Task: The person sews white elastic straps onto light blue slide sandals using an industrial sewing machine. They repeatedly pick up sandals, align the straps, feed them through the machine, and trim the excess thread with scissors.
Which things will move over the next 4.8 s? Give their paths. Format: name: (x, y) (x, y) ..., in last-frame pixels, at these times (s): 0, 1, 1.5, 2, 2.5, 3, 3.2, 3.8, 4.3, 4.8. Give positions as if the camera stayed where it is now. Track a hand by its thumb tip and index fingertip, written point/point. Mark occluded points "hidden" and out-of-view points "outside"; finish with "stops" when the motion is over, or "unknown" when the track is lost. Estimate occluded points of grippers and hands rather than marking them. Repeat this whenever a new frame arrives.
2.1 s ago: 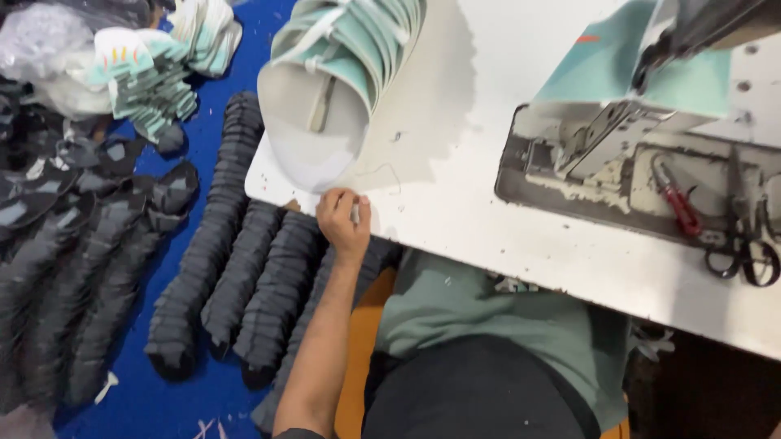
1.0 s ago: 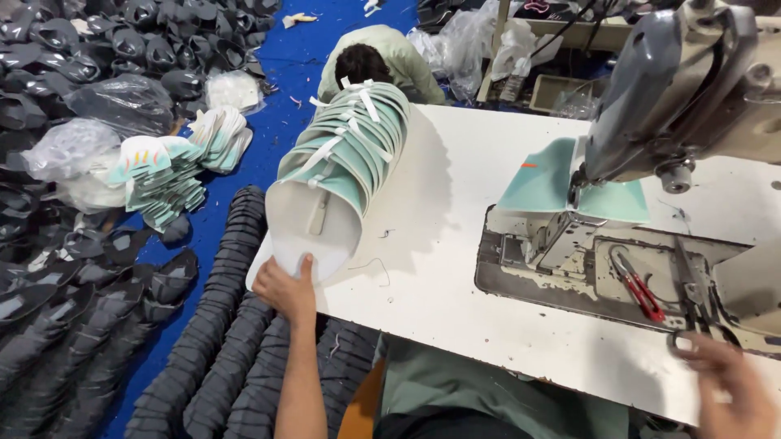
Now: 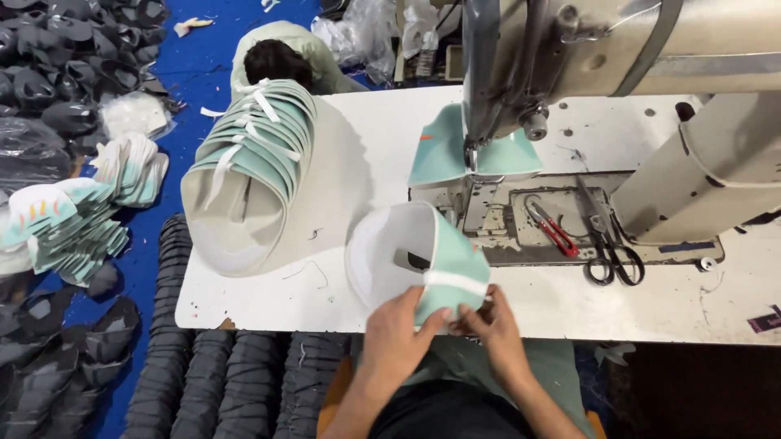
mint and white shoe upper with white strap: (417, 262) (406, 273) (409, 307) (395, 307) (389, 297) (390, 287) (388, 286) (414, 292) (470, 216) (468, 200)
left hand: (428, 305)/(417, 286) (431, 340)/(438, 329) (428, 374)/(429, 369) (402, 338)/(395, 333) (400, 318)/(390, 320) (406, 310)/(395, 314) (406, 311)/(392, 315) (419, 306)/(408, 301) (466, 195)/(456, 191) (464, 168)/(464, 172)
right hand: (464, 304)/(473, 290) (442, 329)/(436, 311) (430, 325)/(430, 308) (422, 324)/(419, 311) (415, 319)/(415, 310) (421, 313)/(421, 305) (420, 313)/(420, 304) (430, 332)/(442, 287) (472, 225)/(496, 175) (469, 190)/(501, 135)

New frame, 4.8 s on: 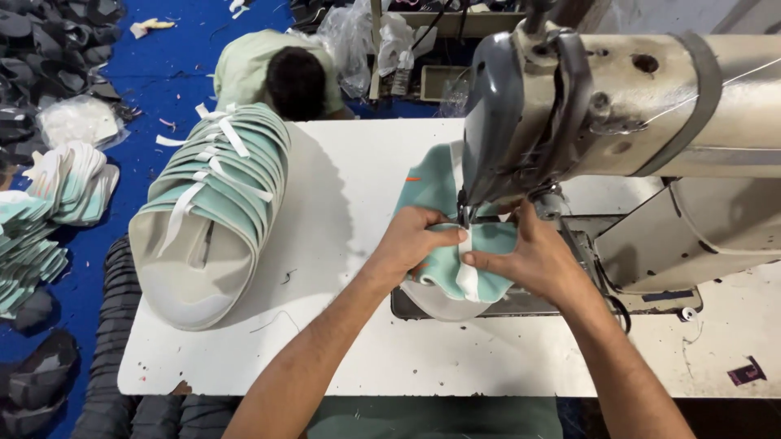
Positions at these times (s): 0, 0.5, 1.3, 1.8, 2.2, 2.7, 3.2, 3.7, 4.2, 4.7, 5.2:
mint and white shoe upper with white strap: (445, 183) (445, 183) (445, 183) (445, 183) (445, 183) (445, 183) (445, 183) (445, 183) (408, 161) (381, 211) (381, 211)
mint and white shoe upper with white strap: (464, 266) (467, 258) (464, 258) (463, 247) (462, 242) (463, 233) (463, 236) (473, 243) (458, 250) (466, 244) (465, 249)
left hand: (462, 235)/(460, 235) (463, 235)/(453, 218) (467, 274)/(471, 268) (475, 279)/(480, 271) (471, 266)/(476, 261) (468, 256)/(473, 248) (464, 244)/(472, 234) (465, 245)/(469, 232) (440, 200)/(440, 204) (450, 212)/(442, 199) (447, 218)/(440, 211)
right hand: (466, 262)/(502, 196) (473, 244)/(499, 202) (487, 232)/(497, 208) (487, 220)/(494, 200) (485, 216)/(496, 201) (486, 202)/(487, 191) (502, 201)/(499, 201) (526, 233)/(540, 213) (511, 214)/(503, 199) (491, 215)/(489, 208) (493, 215)/(491, 217)

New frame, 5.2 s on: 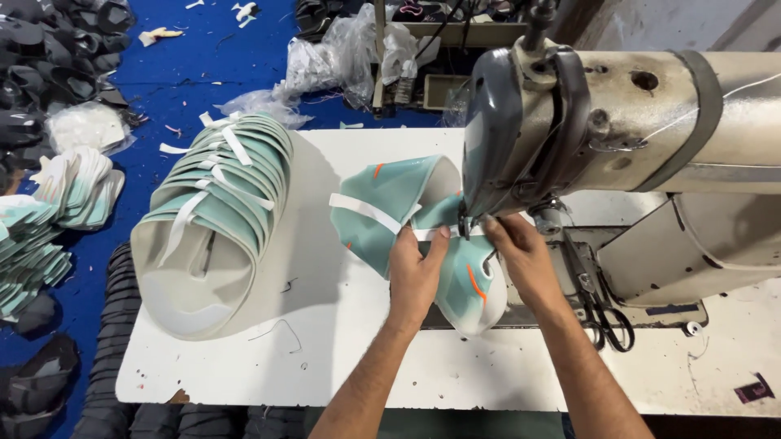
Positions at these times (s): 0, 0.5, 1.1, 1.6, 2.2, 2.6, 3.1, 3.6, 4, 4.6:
mint and white shoe upper with white strap: (384, 210) (384, 210) (368, 254) (357, 246) (344, 109) hidden hidden hidden hidden hidden
mint and white shoe upper with white strap: (464, 262) (457, 263) (457, 263) (457, 263) (457, 263) (465, 266) (459, 267) (471, 253) (480, 249) (480, 244)
red-handled thread snips: hidden (528, 293) (395, 299) (388, 272) (534, 318) (536, 324) (539, 336) stops
left hand: (445, 231)/(439, 224) (348, 285)/(313, 263) (345, 276)/(339, 281) (343, 280)/(330, 291) (409, 235)/(420, 218) (423, 254)/(428, 239) (415, 238)/(422, 216) (426, 259)/(423, 260) (457, 251)/(454, 253) (452, 240)/(446, 250)
right hand: (492, 228)/(490, 230) (545, 296)/(543, 293) (418, 294)/(401, 317) (409, 273)/(399, 295) (529, 323)/(545, 303) (472, 329)/(502, 269) (469, 316)/(486, 273) (507, 270)/(532, 237) (495, 289)/(486, 267) (510, 282)/(476, 266)

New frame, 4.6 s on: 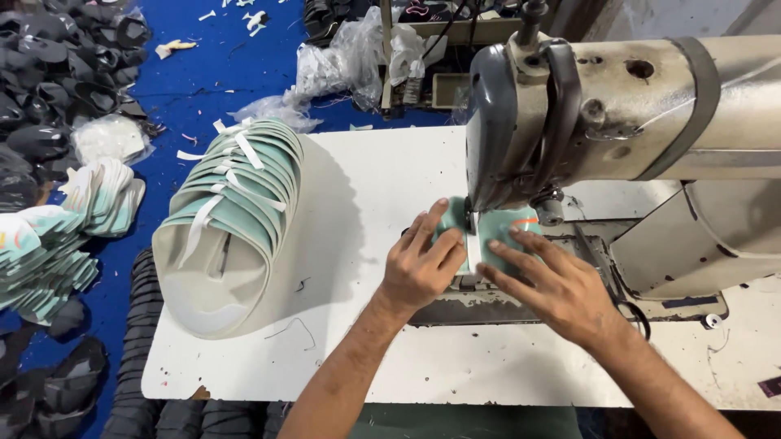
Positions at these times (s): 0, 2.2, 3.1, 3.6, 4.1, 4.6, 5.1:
mint and white shoe upper with white strap: (486, 238) (453, 212) stops
mint and white shoe upper with white strap: (212, 271) hidden (405, 328) (391, 300) (388, 320) (387, 334) (381, 336)
right hand: (519, 276)/(483, 260) (475, 427)/(464, 418) (464, 369)/(485, 337) (460, 425)/(448, 413) (413, 358)/(403, 336) (394, 369)/(391, 353) (380, 381)/(375, 376)

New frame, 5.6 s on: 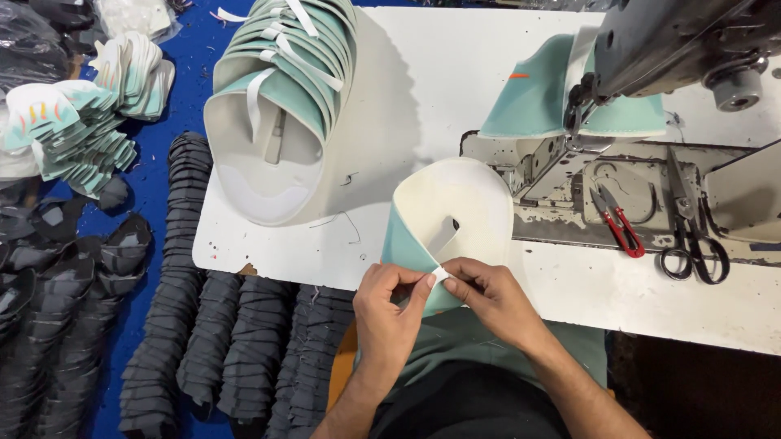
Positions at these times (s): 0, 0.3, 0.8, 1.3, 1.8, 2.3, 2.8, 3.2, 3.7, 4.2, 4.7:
mint and white shoe upper with white strap: (449, 238) (449, 238) (461, 260) (498, 272) (541, 297) (540, 302) (522, 295) (516, 288) (515, 290) (515, 294) (527, 297)
left hand: (433, 279)/(421, 282) (433, 278)/(421, 282) (448, 291)/(434, 257) (500, 306)/(487, 297) (542, 314)/(524, 304) (530, 314)/(527, 303) outside (526, 425)/(517, 425) (511, 318)/(504, 318) (520, 325)/(495, 317) (531, 325)/(512, 320)
right hand: (444, 283)/(437, 281) (441, 280)/(437, 282) (463, 289)/(464, 289) (504, 326)/(521, 289) (539, 361)/(563, 293) (543, 347)/(538, 309) (532, 328)/(528, 303) (527, 326)/(527, 302) (528, 335)/(522, 312) (527, 333)/(523, 321) (525, 360)/(552, 314)

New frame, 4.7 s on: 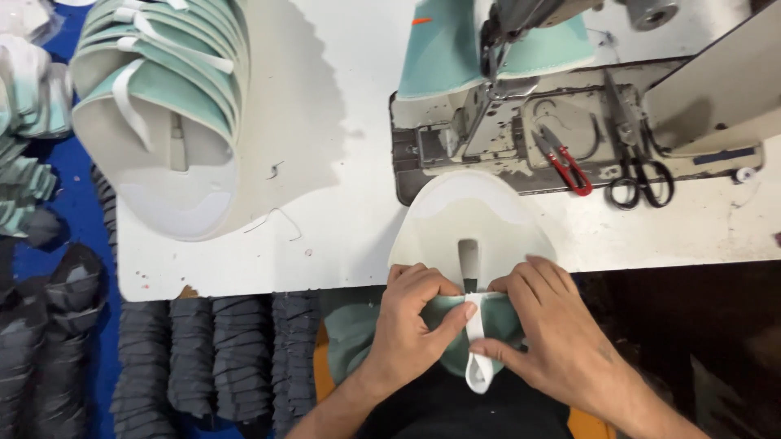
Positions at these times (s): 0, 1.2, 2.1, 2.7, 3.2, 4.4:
mint and white shoe upper with white strap: (470, 278) (508, 119) (524, 127) (510, 124) (504, 114) (501, 97)
left hand: (475, 310)/(457, 307) (511, 74)/(495, 82) (514, 149)/(540, 67) (518, 152)/(525, 141) (525, 153)/(534, 134) (526, 114)/(527, 105)
right hand: (477, 344)/(498, 290) (508, 122)/(566, 34) (536, 80)/(561, 37) (533, 84)/(542, 50) (535, 70)/(552, 42) (542, 58)/(543, 27)

